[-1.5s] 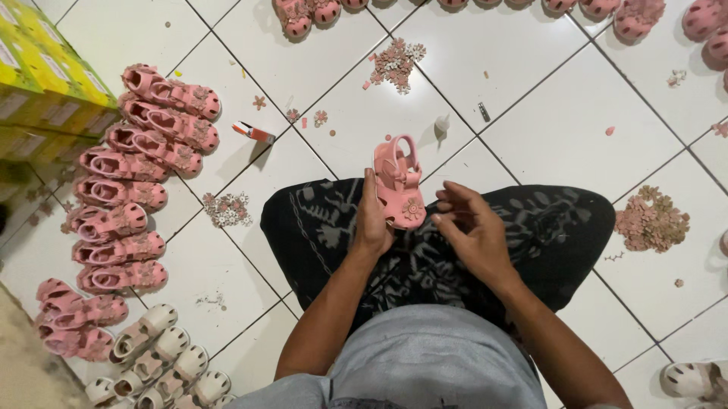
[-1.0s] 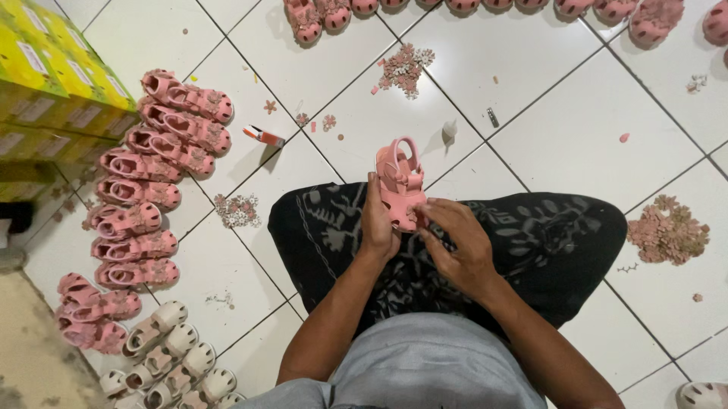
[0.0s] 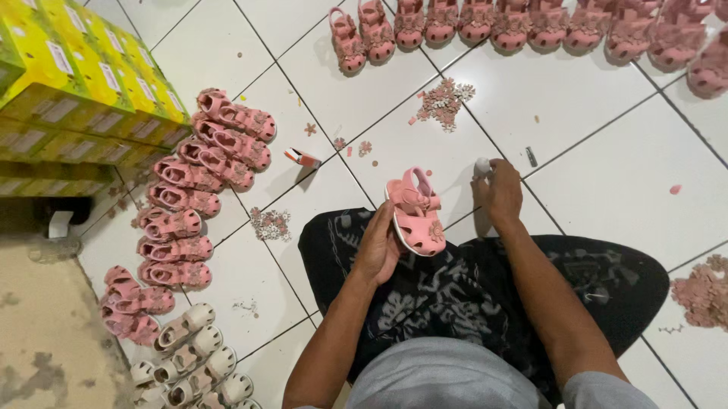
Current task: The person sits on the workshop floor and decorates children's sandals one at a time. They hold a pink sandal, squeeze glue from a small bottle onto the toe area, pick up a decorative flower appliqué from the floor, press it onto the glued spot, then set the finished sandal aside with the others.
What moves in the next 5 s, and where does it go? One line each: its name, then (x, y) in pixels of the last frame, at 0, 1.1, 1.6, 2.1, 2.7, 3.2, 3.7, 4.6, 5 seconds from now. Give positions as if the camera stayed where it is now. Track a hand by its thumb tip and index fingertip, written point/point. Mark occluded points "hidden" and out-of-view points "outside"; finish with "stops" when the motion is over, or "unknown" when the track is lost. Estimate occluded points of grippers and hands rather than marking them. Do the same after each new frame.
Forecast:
pink child's sandal: (416, 216) (389, 227) (434, 233) (433, 237) (438, 237) (429, 237) (417, 231) (539, 260) (612, 293)
small white glue bottle: (482, 169) (461, 206) (514, 253) (509, 256) (511, 257) (525, 228) (480, 166) (477, 178) (477, 178)
left hand: (386, 203)/(408, 197) (360, 220)/(374, 214) (413, 220)/(415, 208) (416, 225)/(416, 209) (420, 226)/(419, 210) (409, 225)/(410, 210) (396, 218)/(399, 207) (539, 231)/(535, 227) (622, 269)/(607, 257)
right hand: (472, 173)/(489, 157) (452, 206)/(461, 200) (518, 258)/(527, 241) (507, 260)/(518, 243) (509, 260)/(518, 243) (526, 236)/(535, 217) (472, 166)/(485, 160) (679, 317)/(680, 315) outside

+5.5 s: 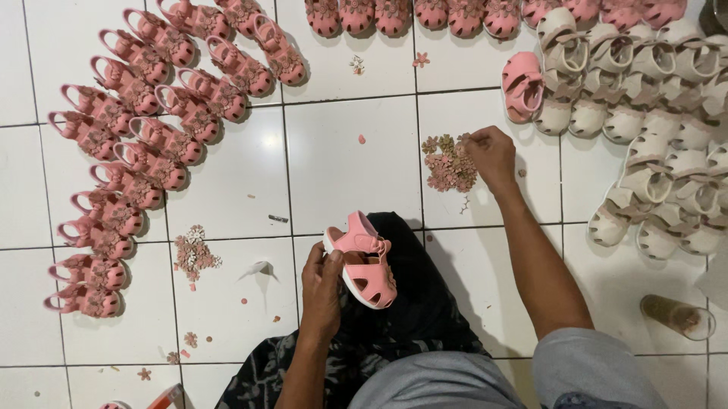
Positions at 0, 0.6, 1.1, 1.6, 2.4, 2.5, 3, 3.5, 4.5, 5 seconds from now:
pink child's sandal: (363, 262) (338, 288) (312, 323) (310, 328) (313, 329) (310, 333) (303, 338) (295, 339) (278, 348) (275, 359)
pink flower appliqué: (462, 141) (378, 219) (317, 312) (317, 309) (320, 318) (319, 319) (315, 330) (299, 333) (272, 337) (261, 356)
left hand: (338, 253)/(345, 242) (307, 287)/(314, 267) (289, 328)/(287, 302) (291, 334)/(282, 307) (295, 337)/(283, 304) (296, 339)/(280, 306) (292, 348)/(273, 312) (286, 351)/(265, 314) (248, 359)/(253, 328) (244, 370)/(261, 341)
right hand: (461, 135)/(467, 135) (386, 217)/(381, 211) (326, 310)/(328, 303) (322, 304)/(329, 301) (327, 312)/(319, 293) (324, 322)/(317, 302) (313, 333)/(312, 321) (310, 340)/(299, 332) (291, 320)/(280, 308) (295, 309)/(283, 295)

